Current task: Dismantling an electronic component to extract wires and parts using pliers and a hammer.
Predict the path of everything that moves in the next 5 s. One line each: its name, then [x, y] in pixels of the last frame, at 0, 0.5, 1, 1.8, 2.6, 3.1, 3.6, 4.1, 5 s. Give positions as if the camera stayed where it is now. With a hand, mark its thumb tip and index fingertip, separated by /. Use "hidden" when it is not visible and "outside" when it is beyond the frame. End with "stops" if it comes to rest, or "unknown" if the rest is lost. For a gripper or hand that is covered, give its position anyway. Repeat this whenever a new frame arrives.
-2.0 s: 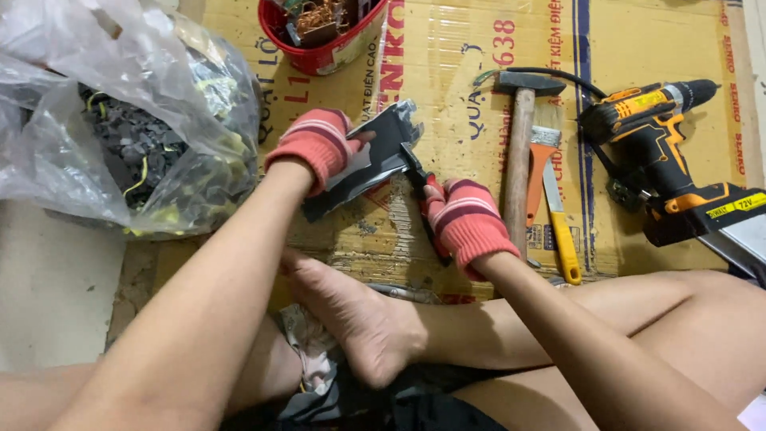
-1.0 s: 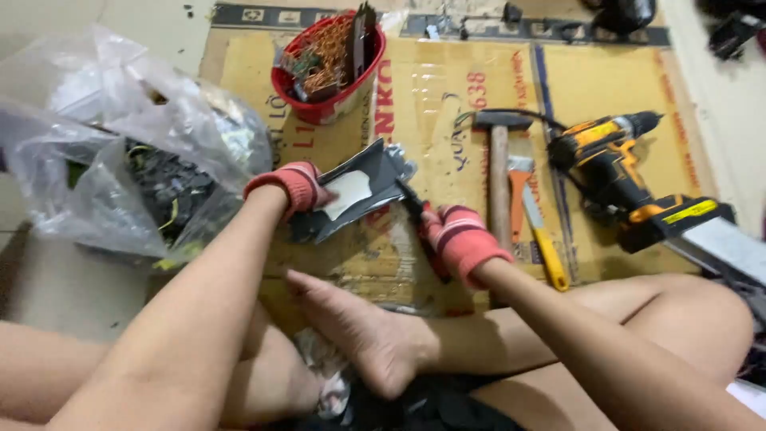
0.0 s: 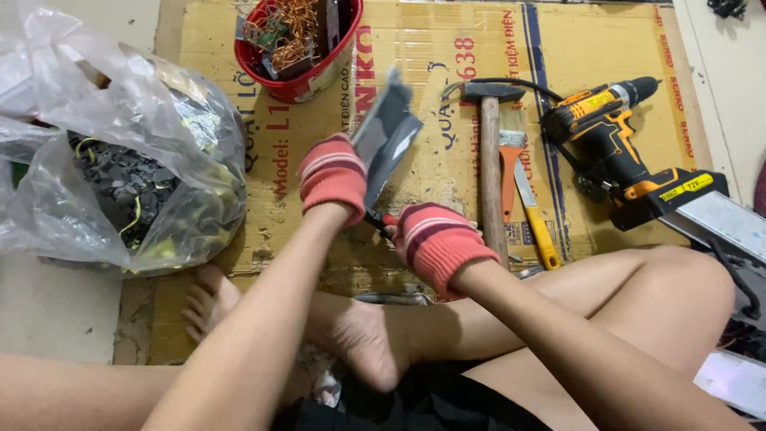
gray metal casing plate: [377, 144] [361, 151] [347, 152] [344, 153] [347, 154] [342, 159] [346, 163] [354, 160] [327, 149]
red and black pliers: [390, 226] [383, 231] [374, 225] [369, 233] [369, 238] [371, 231] [383, 233] [401, 207] [357, 195]
left hand: [368, 176]/[355, 179] [356, 178]/[341, 180] [327, 156]/[314, 163] [328, 147]/[294, 130] [281, 109]/[258, 129] [276, 111]/[268, 135] [339, 145]/[319, 150] [343, 141]/[323, 146] [327, 132]/[286, 147]
right hand: [396, 234]/[412, 239] [382, 244]/[398, 243] [378, 234]/[396, 239] [371, 244]/[388, 242] [368, 250]/[384, 256] [370, 243]/[382, 254] [382, 247]/[397, 257] [405, 218]/[425, 227] [356, 205]/[376, 219]

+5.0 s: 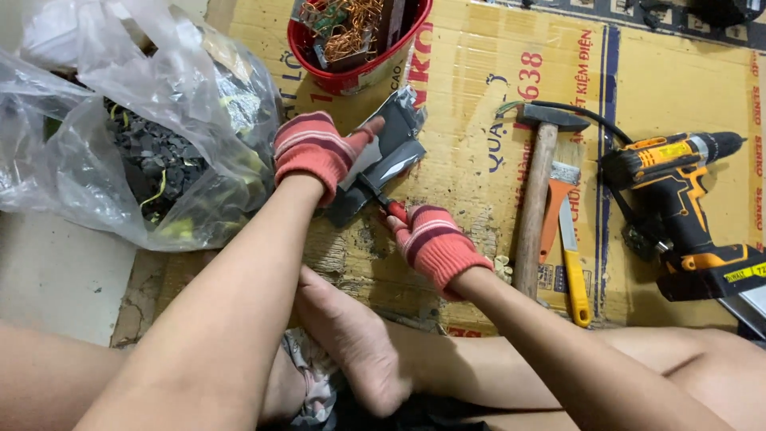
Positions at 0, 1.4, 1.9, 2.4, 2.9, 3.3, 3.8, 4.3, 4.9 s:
gray metal casing plate: [373, 158] [374, 183] [381, 181] [373, 171] [357, 174] [382, 170] [370, 186] [365, 214] [379, 168]
red and black pliers: [394, 210] [443, 240] [425, 207] [422, 203] [411, 209] [433, 212] [484, 262] [533, 292] [454, 266]
left hand: [379, 141]/[330, 145] [368, 149]/[355, 146] [386, 143]/[363, 159] [332, 86]/[327, 140] [336, 93]/[315, 130] [370, 99]/[338, 121] [381, 166]/[371, 179] [392, 192]/[386, 197] [356, 153]/[358, 127]
right hand: [391, 221]/[408, 238] [441, 258]/[446, 263] [419, 219]/[431, 228] [423, 226]/[430, 232] [432, 235]/[438, 236] [442, 227]/[448, 226] [503, 288]/[492, 276] [535, 328]/[527, 314] [463, 265]/[472, 286]

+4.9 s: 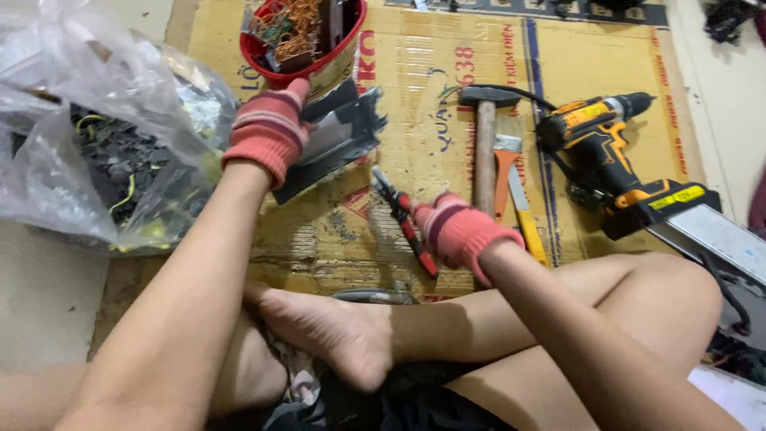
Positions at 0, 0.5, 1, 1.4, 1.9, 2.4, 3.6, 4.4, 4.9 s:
gray metal casing plate: [328, 141] [324, 134] [328, 156] [330, 155] [326, 153] [329, 157] [334, 182] [337, 180] [333, 153]
red and black pliers: [403, 213] [387, 166] [389, 183] [382, 178] [380, 182] [377, 188] [389, 182] [395, 190] [383, 215]
left hand: [304, 128]/[303, 106] [298, 116]/[298, 98] [314, 140]/[309, 127] [332, 115]/[315, 135] [310, 99]/[295, 121] [292, 106]/[279, 124] [282, 129]/[266, 133] [273, 143]/[267, 138] [304, 129]/[290, 148]
right hand: [410, 208]/[423, 230] [392, 155]/[409, 186] [397, 173]/[415, 190] [382, 177]/[401, 202] [380, 184]/[394, 208] [370, 179]/[390, 206] [390, 186]/[407, 213] [389, 191]/[404, 228] [386, 216]/[399, 220]

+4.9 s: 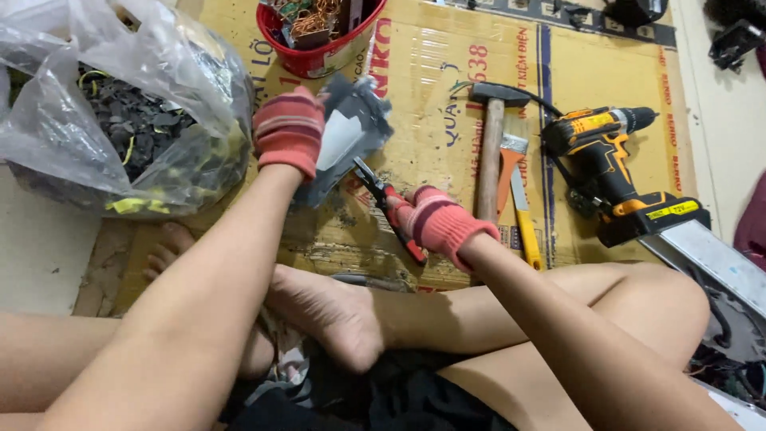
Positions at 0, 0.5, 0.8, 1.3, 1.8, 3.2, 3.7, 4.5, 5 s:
gray metal casing plate: [341, 138] [348, 128] [350, 134] [344, 135] [341, 138] [349, 131] [349, 137] [343, 144] [356, 146]
red and black pliers: [389, 204] [365, 210] [362, 205] [361, 206] [359, 203] [361, 178] [362, 175] [411, 200] [391, 184]
left hand: [315, 111]/[298, 128] [335, 95]/[318, 116] [334, 94]/[318, 117] [296, 68]/[298, 96] [304, 84]/[295, 96] [327, 73]/[317, 83] [299, 79]/[288, 82] [340, 113]/[318, 119] [355, 102]/[334, 119]
right hand: [393, 205]/[403, 210] [357, 202]/[390, 223] [372, 209]/[378, 223] [365, 222]/[376, 229] [358, 220]/[373, 227] [360, 193]/[377, 205] [373, 191]/[379, 199] [409, 207]/[422, 223] [394, 189]/[408, 207]

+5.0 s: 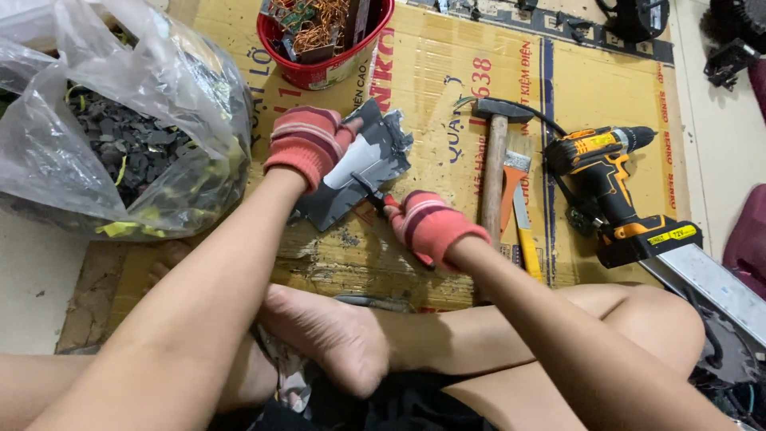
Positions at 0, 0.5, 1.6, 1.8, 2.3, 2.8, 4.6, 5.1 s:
gray metal casing plate: [353, 165] [345, 163] [367, 119] [371, 154] [384, 164] [384, 164] [362, 139] [368, 136]
red and black pliers: [389, 208] [375, 204] [540, 154] [552, 159] [552, 190] [557, 204] stops
wooden-handled hammer: [492, 188] [492, 188] [492, 188] [492, 188] [492, 188] [491, 193] [476, 101] [436, 137]
left hand: [354, 123]/[331, 138] [289, 95]/[259, 83] [364, 135]/[366, 115] [403, 221]/[382, 169] [364, 194]/[357, 176] [341, 219]/[324, 198] [294, 175]/[293, 188] [306, 174]/[299, 179]
right hand: [392, 213]/[405, 230] [380, 207]/[393, 224] [548, 186]/[555, 203] [547, 190]/[556, 204] [529, 229]/[537, 238] [494, 212]/[500, 218] [467, 132]/[473, 102] [407, 164]/[410, 157]

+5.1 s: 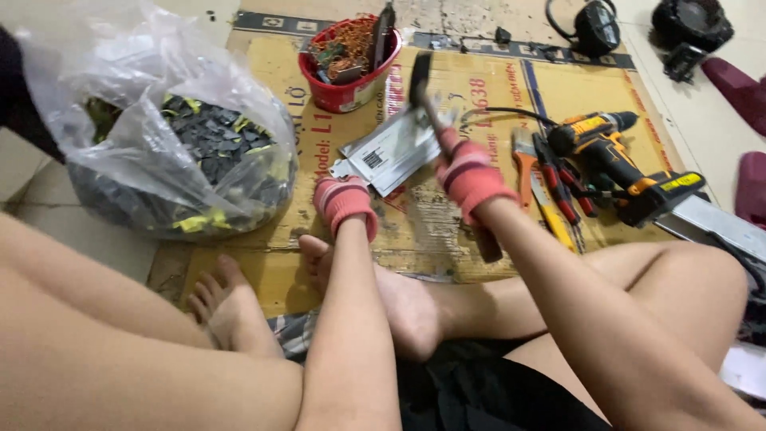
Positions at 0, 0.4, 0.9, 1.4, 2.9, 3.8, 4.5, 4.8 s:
gray metal casing plate: [389, 150] [388, 148] [386, 139] [440, 138] [400, 156] [384, 161] [381, 155] [382, 166]
wooden-handled hammer: [446, 146] [434, 157] [452, 180] [576, 209] [512, 209] [467, 178] [482, 181] [551, 137]
left hand: [344, 178]/[336, 187] [342, 175]/[334, 187] [360, 150]/[351, 156] [379, 181]/[380, 156] [379, 148]/[359, 130] [364, 163]/[348, 171] [386, 163]/[356, 136] [382, 165]/[344, 145]
right hand: [440, 139]/[440, 136] [465, 147]/[453, 135] [443, 177]/[457, 150] [544, 208]/[559, 170] [473, 229]/[470, 216] [449, 202]/[454, 177] [462, 221]/[460, 182] [508, 147]/[522, 93]

